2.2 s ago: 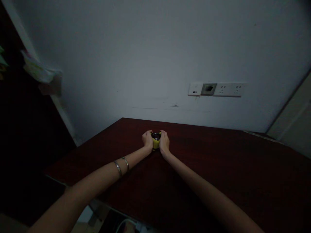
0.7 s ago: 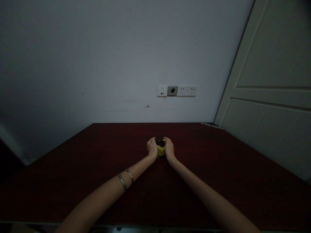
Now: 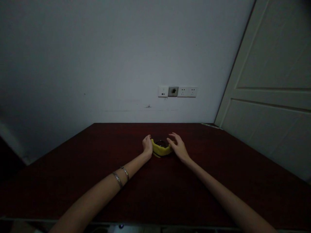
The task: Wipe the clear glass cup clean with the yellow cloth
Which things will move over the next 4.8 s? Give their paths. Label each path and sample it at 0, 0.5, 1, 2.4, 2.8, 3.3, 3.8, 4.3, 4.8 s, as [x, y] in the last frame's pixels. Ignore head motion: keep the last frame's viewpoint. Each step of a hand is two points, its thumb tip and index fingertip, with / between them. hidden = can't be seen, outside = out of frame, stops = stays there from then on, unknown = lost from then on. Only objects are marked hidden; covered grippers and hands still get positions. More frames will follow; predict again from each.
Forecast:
clear glass cup: [161, 144] [161, 144] [161, 144] [160, 145] [160, 145] [161, 134] [160, 121] [155, 119] [155, 121]
yellow cloth with black trim: [161, 150] [160, 149] [171, 123] [182, 133] [179, 134] [175, 123] [167, 118] [162, 117] [161, 120]
left hand: [149, 136]/[152, 136] [140, 126]/[143, 126] unknown
right hand: [168, 140]/[168, 136] [167, 149]/[166, 149] [172, 116]/[172, 117] [180, 131]/[180, 129] [177, 132]/[177, 131] [176, 128]/[174, 120] [169, 125]/[164, 125] [162, 125]/[159, 126] [165, 128]/[160, 128]

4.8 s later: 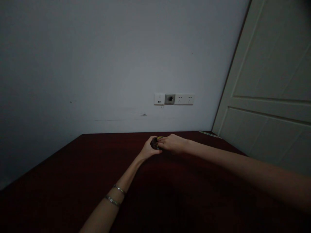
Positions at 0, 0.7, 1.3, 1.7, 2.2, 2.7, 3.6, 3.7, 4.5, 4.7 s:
clear glass cup: [155, 144] [157, 145] [156, 146] [154, 150] [155, 155] [153, 147] [153, 147] [154, 148] [152, 161] [153, 163]
yellow cloth with black trim: [162, 138] [165, 145] [171, 136] [158, 142] [161, 148] [162, 145] [155, 154] [155, 156] [158, 156] [158, 159]
left hand: [162, 152]/[158, 138] [162, 154]/[159, 139] [151, 142]/[157, 141] [151, 139]/[158, 143] [158, 146]/[161, 152] [155, 138]/[158, 139] [153, 142]/[157, 139] [153, 142]/[158, 140] [158, 145]/[164, 163] [160, 146]/[162, 162]
right hand: [166, 149]/[160, 149] [166, 146]/[161, 148] [172, 136]/[167, 130] [162, 151]/[155, 148] [162, 160]/[155, 160] [162, 153]/[151, 148] [152, 160]/[147, 153] [152, 162]/[147, 152] [162, 167]/[153, 165] [162, 170]/[154, 171]

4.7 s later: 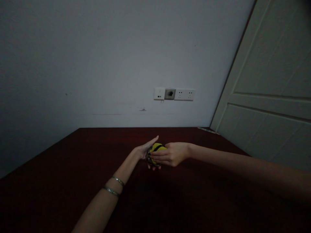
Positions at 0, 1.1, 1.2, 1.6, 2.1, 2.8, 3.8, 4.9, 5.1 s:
clear glass cup: [153, 155] [154, 139] [154, 139] [154, 140] [153, 146] [151, 158] [152, 139] [152, 133] [154, 133]
yellow cloth with black trim: [158, 151] [157, 145] [156, 144] [158, 143] [166, 136] [160, 155] [156, 146] [184, 113] [181, 116]
left hand: [160, 139]/[162, 155] [153, 131]/[158, 133] [153, 130]/[157, 132] [152, 132]/[158, 133] [156, 135]/[162, 146] [163, 144]/[162, 159] [152, 129]/[157, 133] [151, 127]/[157, 128] [153, 127]/[161, 128]
right hand: [162, 162]/[154, 163] [156, 150]/[149, 146] [156, 150]/[151, 144] [163, 144]/[161, 139] [171, 144]/[162, 131] [161, 168]/[151, 165] [159, 149]/[154, 146] [188, 114]/[190, 113] [183, 114]/[183, 112]

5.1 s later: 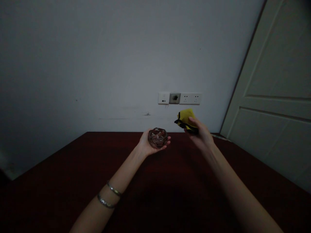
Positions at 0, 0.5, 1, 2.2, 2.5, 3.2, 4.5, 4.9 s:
clear glass cup: [157, 138] [161, 142] [161, 146] [160, 147] [162, 149] [157, 145] [154, 143] [154, 143]
yellow cloth with black trim: [187, 120] [180, 127] [166, 133] [165, 139] [161, 137] [165, 139] [163, 139] [170, 136]
left hand: [156, 132]/[164, 133] [157, 133]/[169, 136] [158, 135]/[168, 139] [157, 138]/[167, 141] [158, 137]/[169, 142] [152, 136]/[162, 137] [148, 136]/[155, 135] [149, 136]/[156, 135]
right hand: [188, 118]/[188, 116] [178, 128]/[176, 122] [168, 137]/[159, 127] [169, 142]/[161, 138] [165, 141]/[156, 136] [167, 140]/[161, 140] [165, 142]/[161, 139] [167, 136]/[165, 135]

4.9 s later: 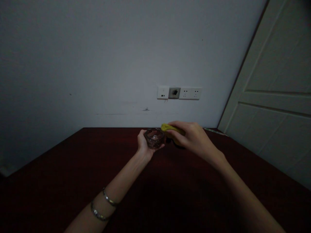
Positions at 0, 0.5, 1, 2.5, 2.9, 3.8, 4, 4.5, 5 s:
clear glass cup: [155, 138] [153, 137] [155, 135] [164, 134] [162, 133] [167, 136] [162, 133] [167, 137] [161, 134]
yellow cloth with black trim: [172, 131] [190, 133] [183, 149] [183, 149] [183, 149] [177, 128] [177, 130] [174, 128] [176, 131]
left hand: [149, 131]/[156, 130] [147, 131]/[157, 129] [149, 130]/[157, 126] [161, 146]/[170, 130] [158, 144]/[167, 128] [174, 149]/[167, 130] [170, 143]/[164, 128] [170, 148]/[168, 132] [165, 141]/[163, 130]
right hand: [168, 131]/[165, 130] [190, 123]/[182, 127] [158, 148]/[159, 129] [170, 146]/[163, 129] [168, 146]/[168, 124] [173, 121]/[173, 120] [170, 128]/[168, 119] [171, 128]/[166, 119] [172, 130]/[166, 123]

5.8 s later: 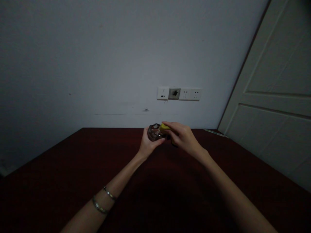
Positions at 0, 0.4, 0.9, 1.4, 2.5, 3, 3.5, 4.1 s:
clear glass cup: [156, 133] [154, 132] [155, 133] [165, 138] [168, 142] [167, 142] [163, 138] [160, 136]
yellow cloth with black trim: [167, 129] [158, 130] [162, 131] [167, 127] [182, 128] [171, 132] [175, 132] [173, 135]
left hand: [165, 139]/[154, 128] [164, 138]/[152, 128] [164, 139]/[153, 128] [172, 151]/[165, 132] [169, 156]/[170, 138] [169, 154]/[170, 137] [166, 147]/[165, 134] [166, 143]/[160, 131]
right hand: [166, 131]/[159, 124] [160, 133]/[154, 125] [163, 133]/[157, 126] [168, 130]/[163, 124] [180, 127]/[175, 123] [174, 132]/[165, 130] [176, 133]/[168, 131] [173, 134]/[166, 135]

